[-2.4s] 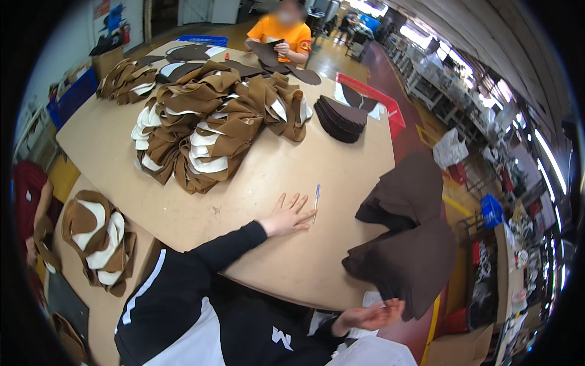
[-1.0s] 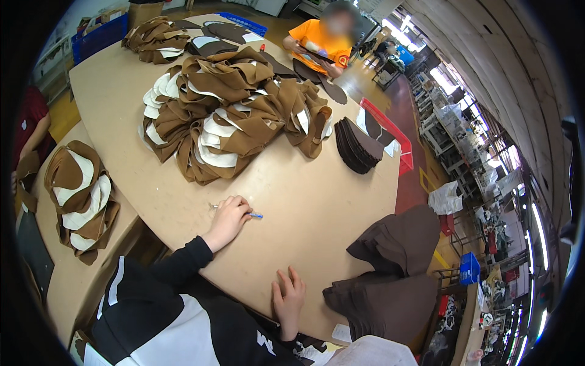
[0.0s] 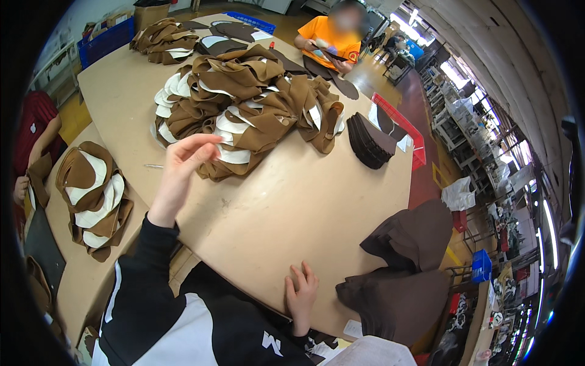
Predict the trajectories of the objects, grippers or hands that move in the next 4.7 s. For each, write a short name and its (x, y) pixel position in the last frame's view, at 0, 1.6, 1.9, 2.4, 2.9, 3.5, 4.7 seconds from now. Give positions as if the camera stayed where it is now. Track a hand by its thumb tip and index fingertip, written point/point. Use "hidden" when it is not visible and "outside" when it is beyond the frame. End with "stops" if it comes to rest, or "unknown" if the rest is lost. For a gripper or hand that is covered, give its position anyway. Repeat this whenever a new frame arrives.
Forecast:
stack of dark brown notched fabric pieces: (399, 302) (399, 302) (399, 302) (399, 302) (405, 302) (403, 302) (339, 252)
right hand: (287, 278)/(293, 267) (282, 277)/(286, 267) (284, 278)/(288, 269) (354, 319)/(376, 318) (355, 297)/(370, 280) (376, 305)/(390, 304) (374, 316)/(381, 283)

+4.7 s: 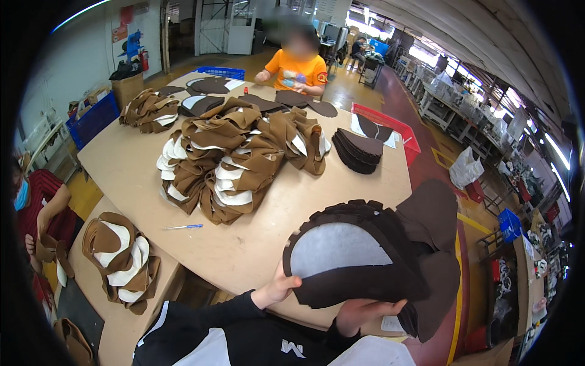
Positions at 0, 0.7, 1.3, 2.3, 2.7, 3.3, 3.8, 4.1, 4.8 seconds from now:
stack of dark brown notched fabric pieces: (352, 256) (314, 272) (314, 252) (321, 263) (320, 272) (309, 261) (316, 256) (316, 257) (338, 270)
left hand: (302, 276)/(306, 242) (300, 279)/(303, 233) (293, 272)/(300, 208) (299, 276)/(301, 245) (300, 286)/(302, 254) (294, 269)/(299, 229) (301, 264)/(304, 228) (299, 262)/(301, 231) (279, 304)/(314, 276)
right hand: (401, 304)/(399, 273) (319, 299)/(361, 269) (321, 276)/(365, 250) (361, 257)/(381, 230) (370, 273)/(369, 241) (342, 288)/(348, 262) (333, 276)/(351, 259) (326, 278)/(350, 262) (341, 261)/(350, 245)

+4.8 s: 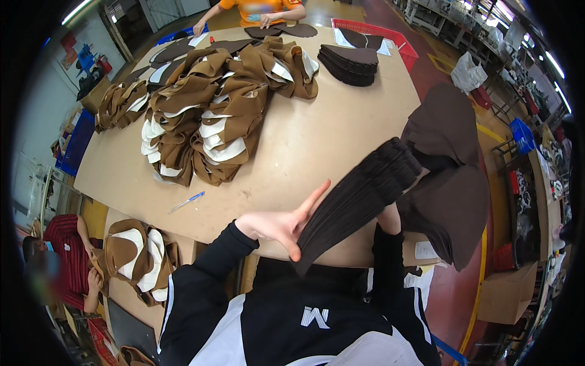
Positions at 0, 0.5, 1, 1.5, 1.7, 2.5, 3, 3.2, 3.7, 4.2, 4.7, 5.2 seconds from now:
stack of dark brown notched fabric pieces: (358, 199) (339, 151) (339, 153) (320, 154) (330, 153) (330, 156) (336, 154) stops
left hand: (301, 259)/(333, 215) (323, 231)/(340, 187) (327, 206)/(326, 165) (325, 198)/(323, 172) (329, 207)/(323, 166) (328, 206)/(320, 169) (329, 206)/(320, 166) (330, 207)/(321, 165) (331, 207)/(321, 164) (332, 206)/(319, 161) (331, 209)/(318, 161) (316, 202)/(318, 167)
right hand: (360, 190)/(366, 169) (352, 150)/(357, 131) (350, 144)/(367, 123) (350, 158)/(360, 134) (345, 167)/(360, 136) (354, 165)/(387, 146) (357, 163)/(362, 149) (351, 162)/(365, 144) (352, 158)/(359, 148) (354, 161)/(352, 153) (355, 164)/(356, 154) (343, 161)/(355, 150)

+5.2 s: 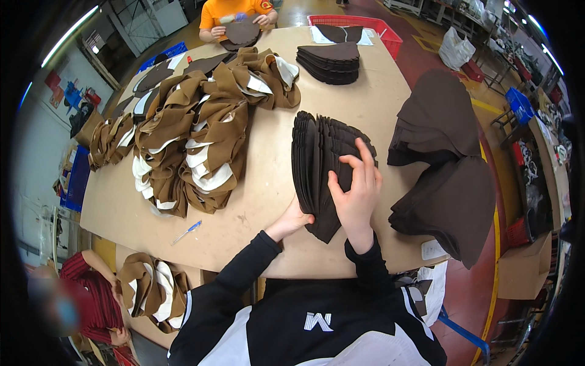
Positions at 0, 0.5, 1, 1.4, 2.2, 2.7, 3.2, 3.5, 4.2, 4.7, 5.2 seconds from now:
stack of dark brown notched fabric pieces: (327, 169) (330, 171) (330, 169) (330, 167) (338, 166) (368, 193) (335, 196) (347, 205) (329, 215) (331, 218) (329, 226)
dark brown fabric piece with grey patch: hidden hidden hidden hidden (312, 159) (328, 178) (329, 222) (365, 228) (459, 203) (455, 207) (455, 207)
left hand: (311, 219)/(311, 178) (304, 213)/(310, 180) (307, 211)/(311, 179) (309, 213)/(312, 177) (317, 212)/(310, 177) (317, 236)/(308, 194) (301, 256)/(289, 215) (320, 255)/(343, 237) (295, 210)/(287, 195) (305, 216)/(296, 202) (309, 222)/(298, 205)
right hand: (332, 175)/(342, 161) (338, 175)/(342, 170) (326, 173)/(345, 173) (340, 178)/(339, 170) (336, 181)/(338, 165) (357, 215)/(394, 199) (350, 225)/(363, 200) (391, 241)/(404, 223) (452, 205)/(462, 198) (357, 255)/(380, 230) (376, 245)/(372, 234)

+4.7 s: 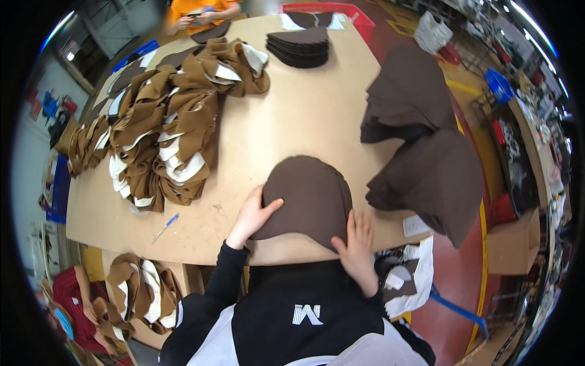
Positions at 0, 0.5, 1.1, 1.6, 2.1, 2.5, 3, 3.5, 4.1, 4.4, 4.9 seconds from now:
stack of dark brown notched fabric pieces: (306, 199) (305, 209) (289, 186) (299, 193) (306, 204) (302, 206) (291, 169) (307, 153) (304, 160) stops
left hand: (280, 200)/(271, 187) (285, 205)/(274, 190) (269, 208)/(245, 166) (284, 210)/(268, 175) (261, 252)/(281, 204) (251, 281)/(300, 254) (274, 239)/(292, 208) (299, 215)/(298, 180) (306, 215)/(299, 172) stops
right hand: (337, 236)/(359, 209) (356, 224)/(352, 214) (322, 222)/(335, 177) (314, 219)/(338, 191) (335, 210)/(343, 180) (330, 213)/(329, 165) (311, 170)/(313, 143) (329, 145)/(344, 124) (332, 166)/(344, 145) (329, 169)/(320, 158) (322, 163)/(329, 159)

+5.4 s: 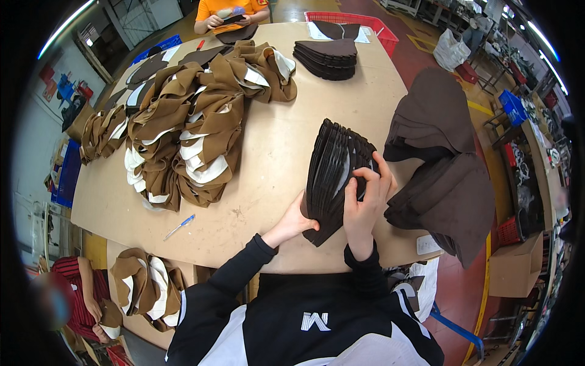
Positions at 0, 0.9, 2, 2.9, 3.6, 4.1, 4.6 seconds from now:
stack of dark brown notched fabric pieces: (336, 176) (337, 177) (338, 180) (300, 206) (306, 195) (302, 154) (290, 143)
left hand: (319, 228)/(319, 185) (312, 226)/(318, 186) (321, 235)/(316, 188) (254, 204)/(267, 214) (270, 206)/(266, 188) (286, 146)/(278, 125) (423, 114)/(406, 111)
right hand: (350, 181)/(354, 177) (343, 183)/(344, 177) (339, 189)/(333, 173) (335, 223)/(345, 200) (327, 216)/(339, 192) (322, 150)/(329, 147) (316, 154)/(321, 148)

